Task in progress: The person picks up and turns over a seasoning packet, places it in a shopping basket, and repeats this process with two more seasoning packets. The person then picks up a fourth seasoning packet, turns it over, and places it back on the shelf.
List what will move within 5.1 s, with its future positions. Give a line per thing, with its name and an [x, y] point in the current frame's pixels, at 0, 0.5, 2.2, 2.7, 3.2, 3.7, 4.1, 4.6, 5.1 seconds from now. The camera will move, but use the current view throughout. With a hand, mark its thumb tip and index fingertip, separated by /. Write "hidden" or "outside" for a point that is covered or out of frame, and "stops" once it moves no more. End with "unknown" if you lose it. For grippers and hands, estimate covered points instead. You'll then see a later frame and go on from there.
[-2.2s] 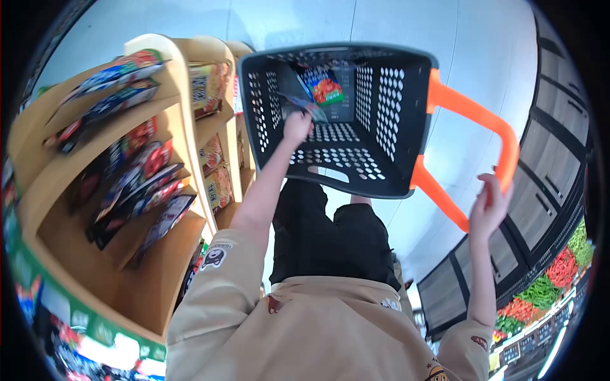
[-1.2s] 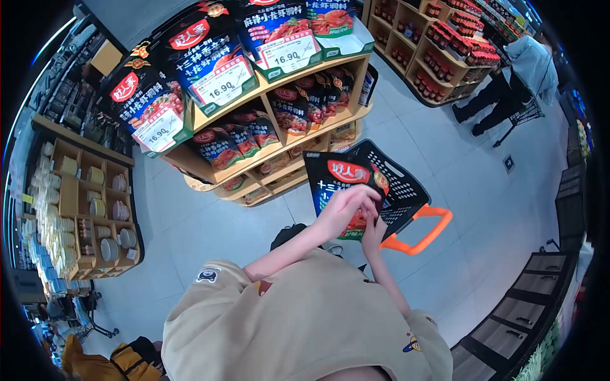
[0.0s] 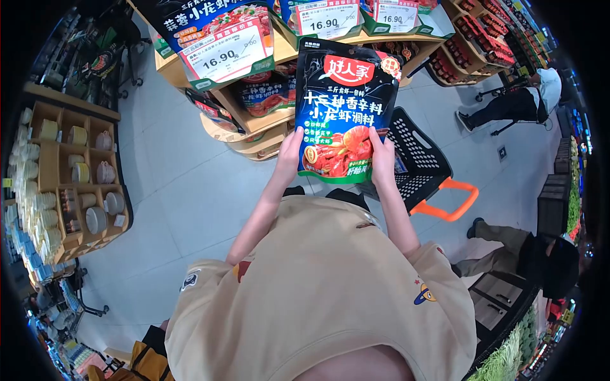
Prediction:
green-trimmed thirteen-spice seasoning packet: [345, 112] [338, 114] [323, 126] [323, 125] [324, 124] [324, 123] [318, 122] [383, 128] [477, 75]

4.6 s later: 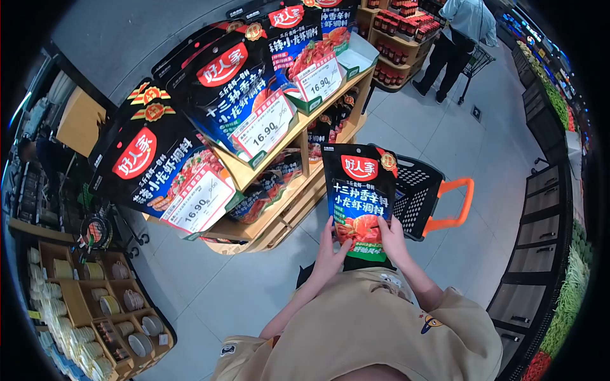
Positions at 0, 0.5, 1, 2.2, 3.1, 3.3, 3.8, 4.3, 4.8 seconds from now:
black shopping basket with orange handle: [410, 195] [410, 195] [410, 195] [406, 176] [401, 180] [397, 186] [390, 195] [404, 179] [410, 172]
green-trimmed thirteen-spice seasoning packet: [360, 200] [422, 87] [359, 17] hidden hidden hidden hidden hidden [344, 31]
green-trimmed thirteen-spice seasoning packet: hidden [373, 200] [373, 200] [373, 200] [373, 200] [373, 200] [374, 201] [374, 204] [395, 192]
left hand: [350, 240]/[330, 218] [339, 220]/[333, 210] [339, 219]/[334, 215] [363, 216]/[358, 214] [378, 199]/[377, 199] [378, 192]/[376, 190] [377, 184]/[376, 182] [379, 196]/[376, 197] [405, 183]/[402, 183]
right hand: [379, 217]/[376, 214] [436, 105]/[431, 108] [376, 19]/[371, 21] [426, 152]/[425, 142] [464, 191]/[462, 185] [465, 193]/[465, 189] [466, 194]/[468, 191] [466, 194]/[464, 189] [452, 188]/[460, 176]

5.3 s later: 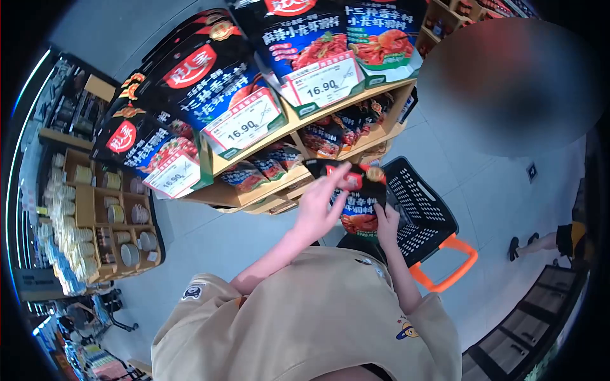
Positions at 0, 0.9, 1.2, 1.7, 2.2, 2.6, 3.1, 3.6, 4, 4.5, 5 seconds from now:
green-trimmed thirteen-spice seasoning packet: [355, 198] [285, 165] [296, 166] [295, 165] [249, 198] [236, 203] [246, 201] [316, 186] [362, 145] [402, 13] [391, 21]
left hand: [344, 193]/[347, 167] [248, 197]/[256, 199] [254, 199]/[259, 205] [248, 203]/[255, 208] [248, 199]/[267, 203] [247, 208]/[267, 226] [246, 214]/[273, 220] [271, 208]/[278, 214] [299, 175]/[296, 176] [361, 36]/[350, 39] [355, 43]/[346, 44]
right hand: [374, 205]/[370, 203] [322, 155]/[310, 156] [334, 164]/[325, 162] [316, 207]/[314, 190] [285, 269]/[269, 251] [300, 253]/[284, 237] [302, 248]/[288, 231] [329, 223]/[329, 205] [379, 157]/[378, 154] [427, 30]/[427, 33] [414, 35]/[415, 40]

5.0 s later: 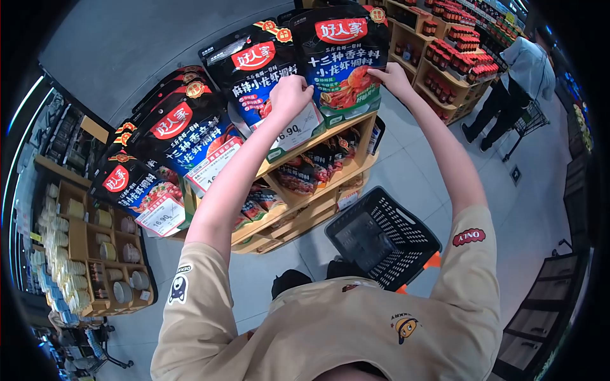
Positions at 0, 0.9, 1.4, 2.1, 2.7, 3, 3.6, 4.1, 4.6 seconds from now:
black shopping basket with orange handle: [383, 236] [383, 236] [380, 256] [363, 283] [381, 293] [382, 286] [384, 277] [368, 277] [334, 267]
green-trimmed thirteen-spice seasoning packet: [343, 62] hidden hidden hidden hidden hidden hidden hidden [487, 79]
red-trimmed spicy seasoning packet: hidden [361, 260] [361, 260] [361, 260] [361, 260] [361, 260] [364, 259] [394, 290] [461, 306]
left hand: [312, 88]/[305, 90] [262, 318]/[260, 322] [302, 288]/[303, 285] [303, 362]/[304, 362] [370, 304]/[370, 303] [365, 280]/[364, 281] [365, 260]/[365, 263] [388, 291]/[392, 295] [451, 316]/[446, 320]
right hand: [367, 70]/[369, 75] [428, 246]/[439, 228] [453, 272]/[467, 260] [442, 254]/[447, 236] [440, 262]/[441, 244] [441, 262]/[444, 245] [443, 263]/[451, 245] [434, 260]/[436, 244] [447, 275]/[443, 258]

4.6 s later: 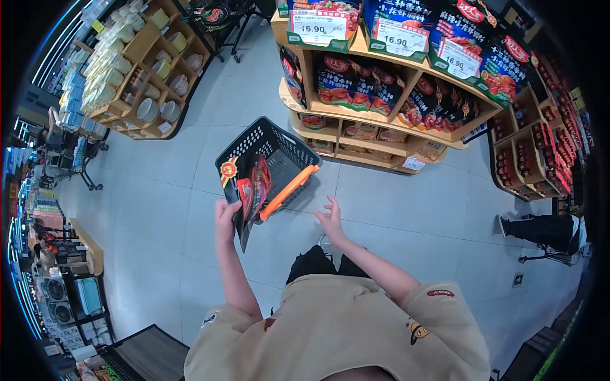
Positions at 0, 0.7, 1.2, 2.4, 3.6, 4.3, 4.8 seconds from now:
red-trimmed spicy seasoning packet: [248, 193] [350, 234] [392, 165] [340, 147] [457, 101] [485, 19] [468, 12]
left hand: [237, 201]/[233, 203] [327, 188]/[362, 189] [318, 177]/[357, 180] [357, 183]/[358, 196] [423, 103]/[424, 108] [453, 15]/[448, 17] [443, 5]/[441, 8]
right hand: [314, 212]/[329, 196] [374, 254]/[366, 233] [411, 200]/[409, 186] [420, 199]/[393, 187] [471, 124]/[467, 114] [502, 42]/[500, 43] [487, 27]/[485, 29]

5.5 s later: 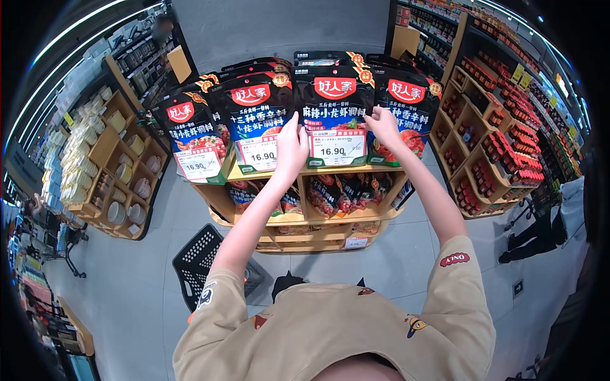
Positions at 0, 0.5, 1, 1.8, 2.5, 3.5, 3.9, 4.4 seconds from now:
orange-trimmed garlic seasoning packet: [191, 130] [191, 130] [191, 130] [191, 130] [191, 130] [179, 114] [139, 148] [209, 236]
left hand: [302, 128]/[296, 115] [306, 206]/[310, 205] [266, 327]/[267, 331] [235, 292]/[239, 293] [161, 196]/[162, 188] [166, 124]/[169, 124] [126, 155]/[129, 151] [181, 235]/[190, 235]
right hand: [365, 117]/[367, 118] [380, 151]/[378, 144] [393, 306]/[392, 303] [330, 272]/[328, 274] [286, 271]/[284, 272] [318, 302]/[318, 303] [304, 272]/[303, 271] [241, 237]/[231, 237]

